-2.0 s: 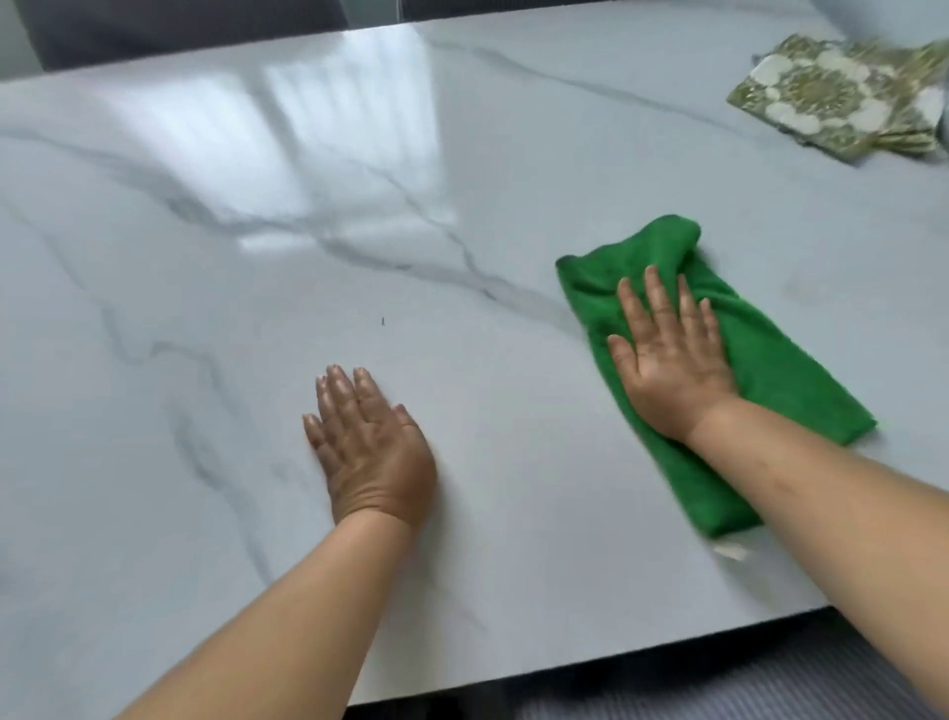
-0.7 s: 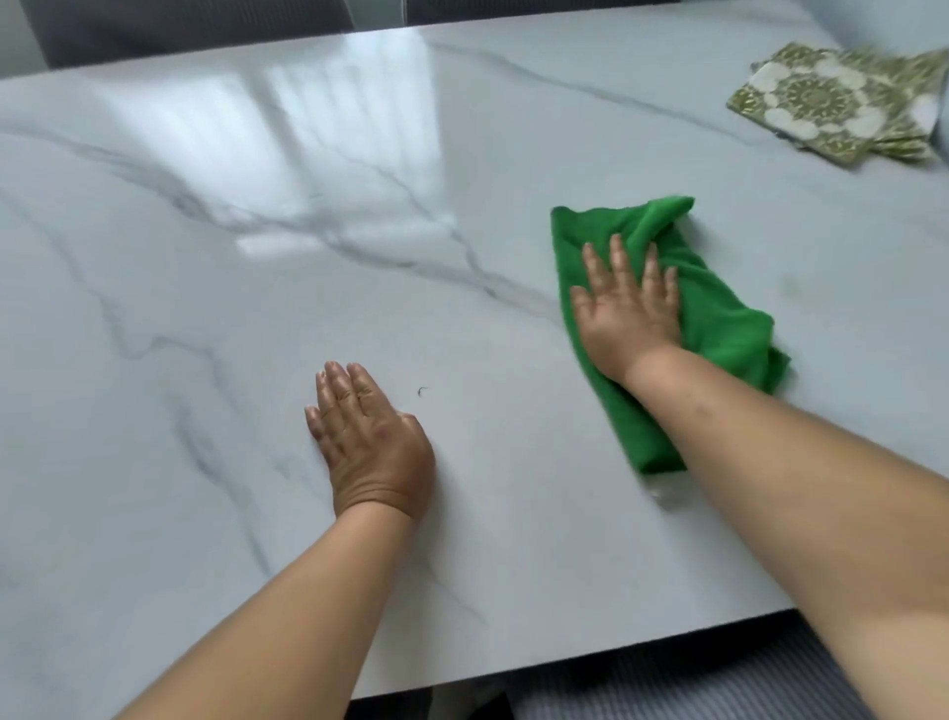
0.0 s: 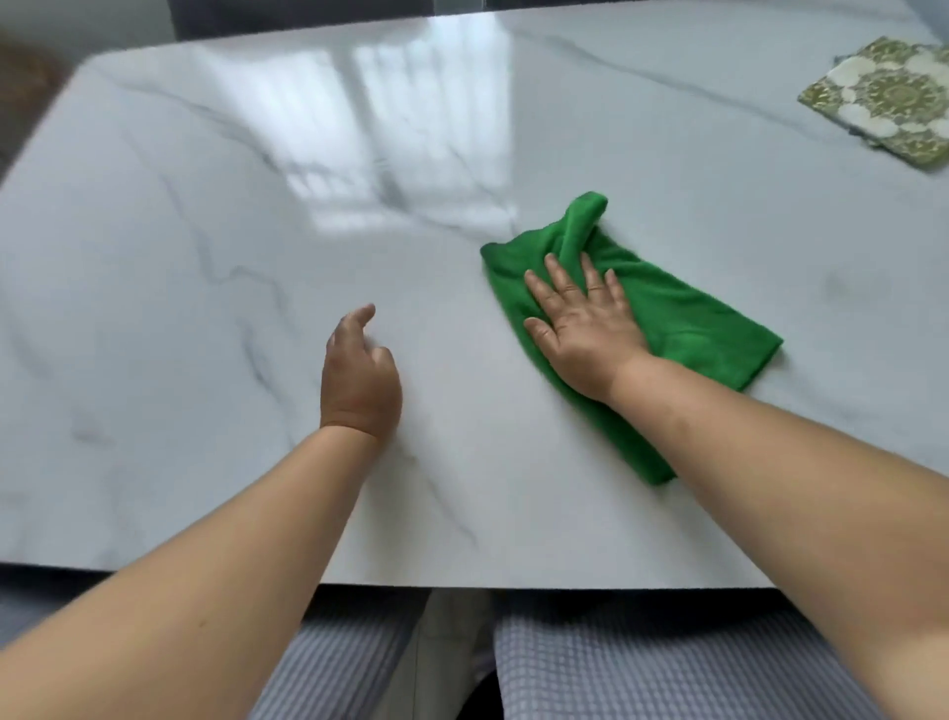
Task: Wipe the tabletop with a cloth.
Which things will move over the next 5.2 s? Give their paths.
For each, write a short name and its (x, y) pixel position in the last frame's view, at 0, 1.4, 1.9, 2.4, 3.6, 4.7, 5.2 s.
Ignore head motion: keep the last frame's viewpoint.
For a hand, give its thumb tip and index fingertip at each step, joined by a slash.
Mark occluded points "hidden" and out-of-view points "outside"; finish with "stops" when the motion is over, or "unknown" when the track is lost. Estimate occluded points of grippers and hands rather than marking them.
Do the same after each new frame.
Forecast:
green cloth: (630, 330) (840, 417) (900, 273) outside outside (810, 320) (470, 421)
left hand: (361, 352)/(358, 306) (628, 325)/(597, 290) (624, 310)/(592, 285) (640, 291)/(606, 272) (680, 331)/(660, 278) (500, 343)/(487, 299) (355, 383)/(345, 346)
right hand: (529, 314)/(532, 263) (707, 404)/(688, 348) (798, 244)/(799, 202) outside outside (790, 283)/(812, 238) (426, 405)/(405, 375)

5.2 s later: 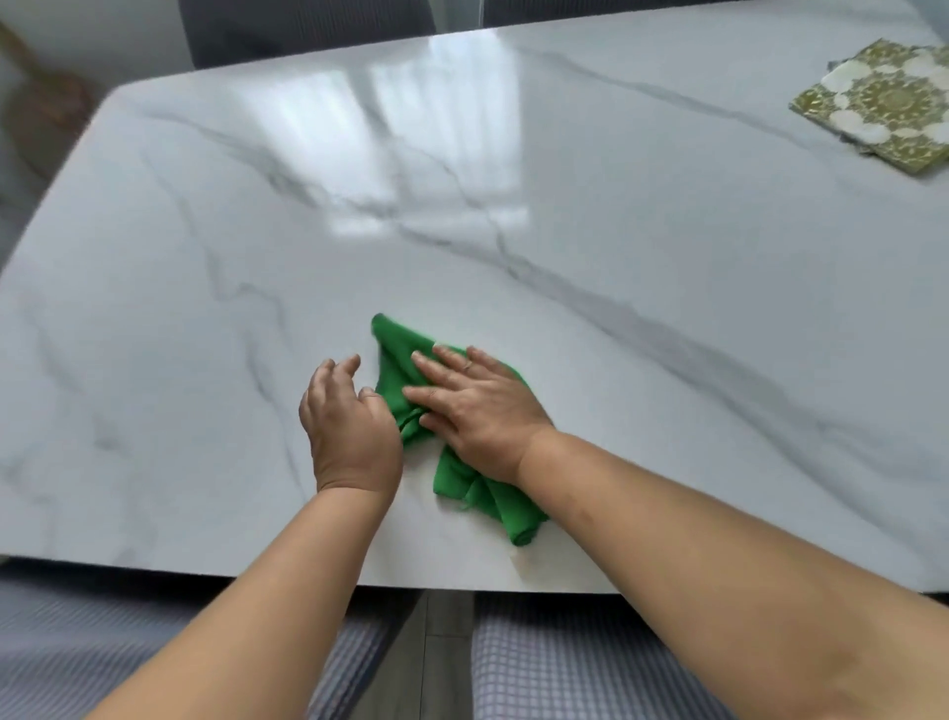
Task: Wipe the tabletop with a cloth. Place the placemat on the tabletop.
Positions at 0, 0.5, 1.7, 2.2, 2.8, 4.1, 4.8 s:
green cloth: (457, 430) (459, 515) (265, 325) (247, 355) stops
green and white patterned placemat: (887, 99) (887, 99) (887, 99) (887, 99) (887, 99) (883, 91) (650, 294)
left hand: (354, 392)/(347, 357) (374, 374)/(365, 350) (241, 340)/(219, 326) (424, 292)/(412, 265) (705, 244)/(692, 223) (720, 223)/(709, 241) (647, 289)/(657, 278)
right hand: (419, 413)/(402, 384) (441, 409)/(431, 422) (424, 291)/(412, 292) (654, 270)/(650, 273) outside outside (763, 263)/(774, 273)

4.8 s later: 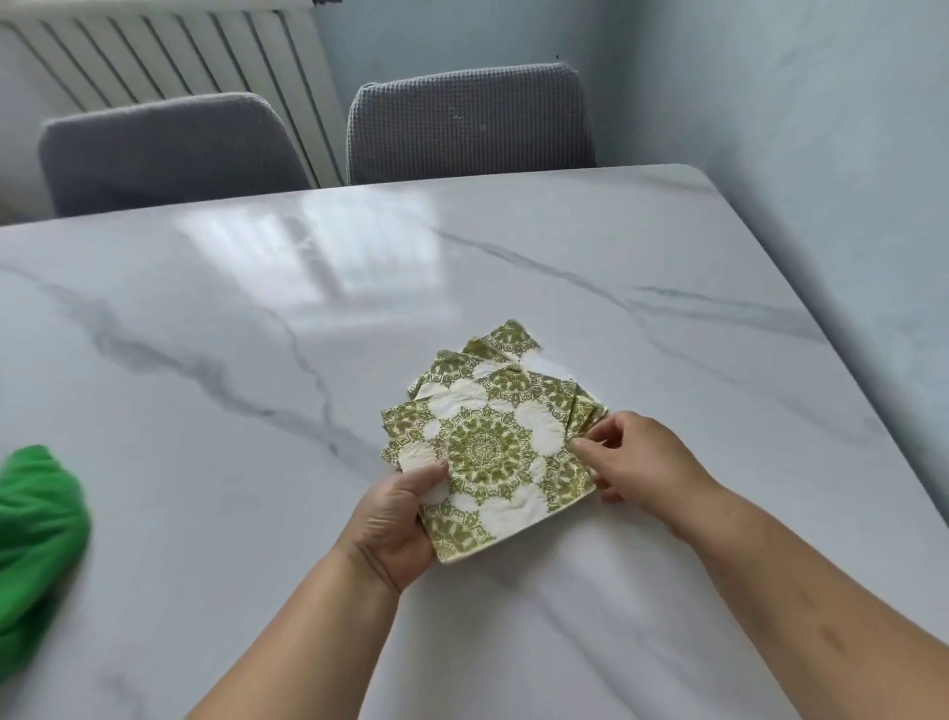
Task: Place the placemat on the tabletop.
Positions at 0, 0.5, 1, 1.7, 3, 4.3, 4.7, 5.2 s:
green and white patterned placemat: (488, 454) (497, 440) (589, 426) (636, 590) (511, 578) (434, 577) (500, 607) (500, 610)
green and white patterned placemat: hidden hidden (433, 421) (438, 467) (130, 662) (146, 643) (161, 652) (212, 634)
left hand: (456, 471)/(474, 453) (444, 445)/(471, 433) (416, 451)/(415, 436) (443, 511)/(442, 498) (48, 714)/(95, 704) (59, 700)/(124, 667) (75, 693)/(135, 666) (130, 674)/(180, 658)
right hand: (568, 440)/(585, 445) (565, 438)/(582, 439) (682, 466)/(683, 462) (756, 702)/(748, 681) (624, 702)/(607, 686) (480, 652)/(470, 629) (573, 698)/(575, 667) (594, 690)/(599, 681)

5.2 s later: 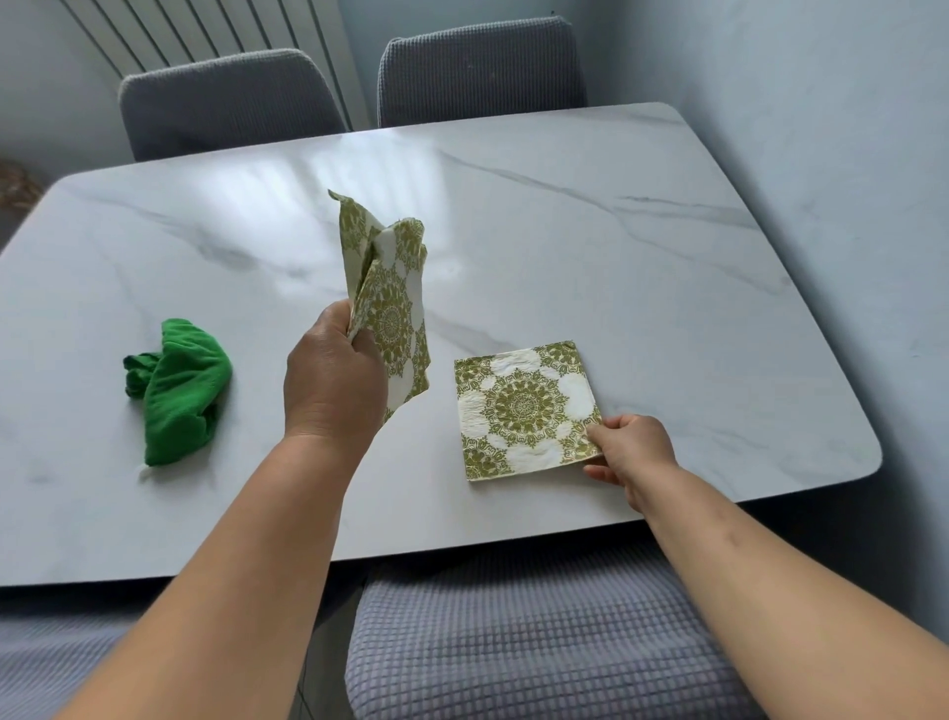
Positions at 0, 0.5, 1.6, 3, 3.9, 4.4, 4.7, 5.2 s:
green and white patterned placemat: (523, 408) (525, 385) stops
green and white patterned placemat: (391, 316) (428, 322) (457, 293) (466, 285) (453, 273) (457, 284) (476, 285) (514, 207)
green and white patterned placemat: hidden hidden hidden hidden hidden hidden (421, 304) (420, 222)
left hand: (356, 329)/(376, 329) (399, 322)/(419, 323) (433, 301)/(427, 286) (442, 312)/(440, 292) (427, 274)/(436, 282) (423, 276)/(436, 282) (417, 277)/(407, 288) (384, 210)/(391, 221)
right hand: (588, 428)/(591, 428) (600, 396)/(609, 392) (491, 271)/(509, 272) (466, 345)/(462, 309) (502, 256)/(521, 275) (495, 284)/(501, 286) (521, 260)/(518, 261) (567, 185)/(554, 189)

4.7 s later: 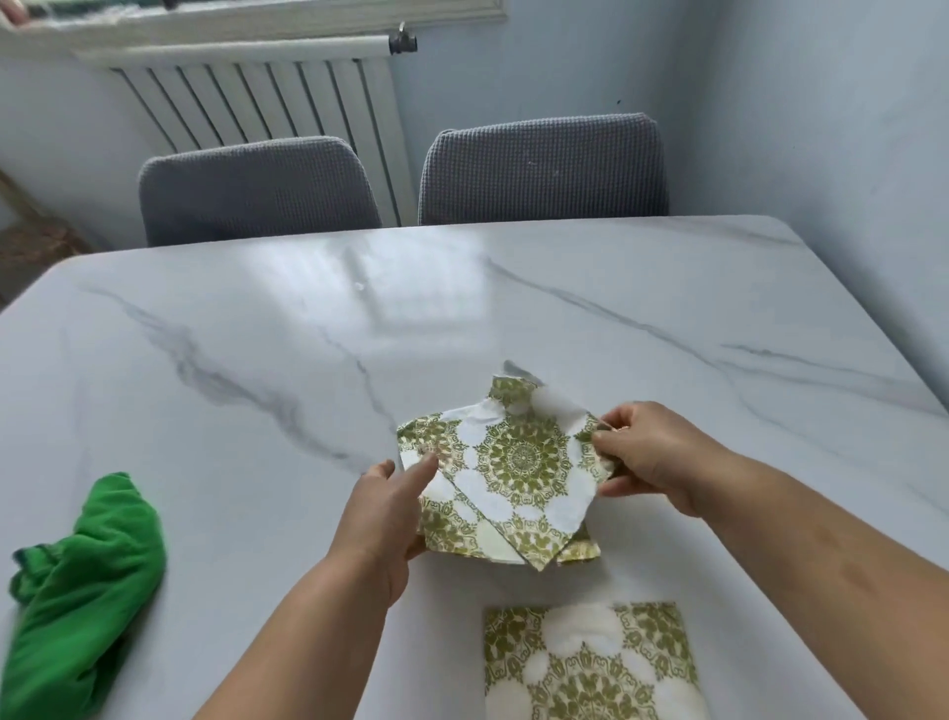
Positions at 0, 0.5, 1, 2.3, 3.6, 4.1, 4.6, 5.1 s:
green cloth: (85, 597) (85, 597) (85, 597) (85, 597) (85, 597) (85, 597) (198, 550) (162, 530)
green and white patterned placemat: (523, 463) (581, 355) (563, 241) (572, 269) (602, 260) stops
green and white patterned placemat: (442, 497) (452, 381) (417, 341) (438, 342) (379, 439) outside outside outside
left hand: (439, 462)/(425, 463) (401, 362)/(410, 379) (379, 339)/(389, 336) (404, 341)/(413, 334) (307, 445)/(320, 429) outside outside outside
right hand: (593, 442)/(590, 443) (663, 331)/(644, 336) (618, 223)/(600, 224) (620, 281)/(617, 279) (463, 400)/(465, 397) outside/(18, 584) outside/(79, 576) outside

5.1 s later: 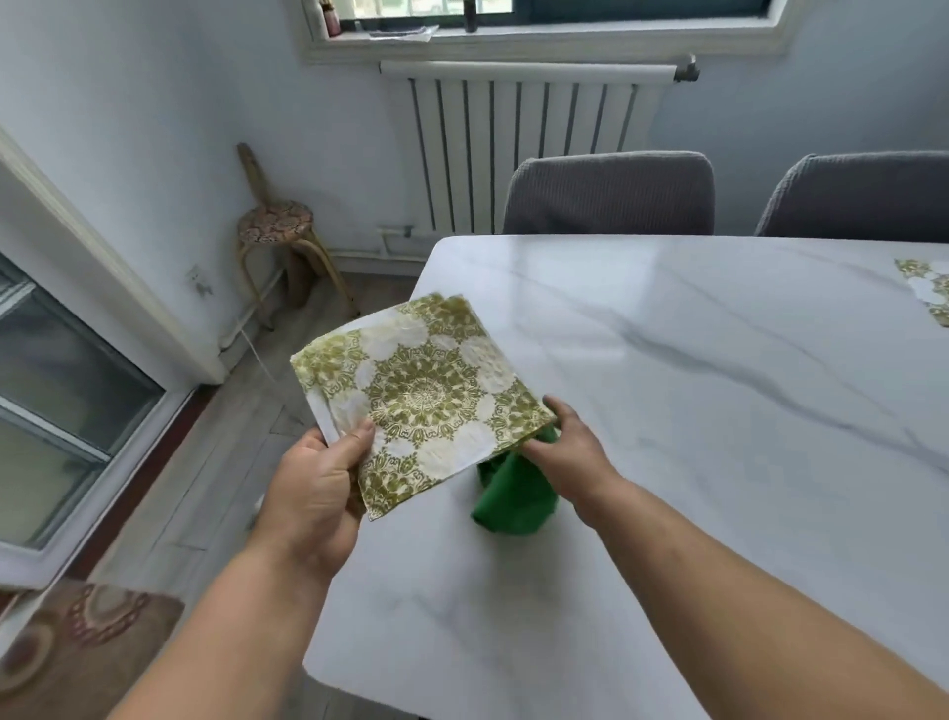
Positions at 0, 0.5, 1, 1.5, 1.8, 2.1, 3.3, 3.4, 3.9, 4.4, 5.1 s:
green cloth: (517, 487) (463, 489) stops
green and white patterned placemat: (427, 398) (562, 450) (634, 609) (636, 605) (636, 606) (642, 624) hidden hidden hidden hidden hidden
green and white patterned placemat: (314, 389) (455, 414) (494, 440) (542, 464) (558, 463) (595, 461) (600, 203) (606, 181) (608, 269) (613, 273) (623, 281)
left hand: (377, 425)/(380, 411) (472, 428)/(488, 432) (453, 421)/(470, 455) (508, 440)/(532, 450) (523, 451)/(547, 454) (561, 442)/(578, 446) (530, 350)/(518, 335) (539, 364)/(514, 350) (541, 374)/(512, 360) stops
right hand: (518, 434)/(534, 401) (633, 445)/(632, 450) (693, 623)/(693, 628) (689, 603)/(693, 612) (704, 622)/(706, 624) (732, 562)/(725, 577) (630, 171)/(629, 170) (637, 157)/(638, 154) (652, 287)/(653, 280) (664, 287)/(662, 283) (676, 293)/(672, 291)

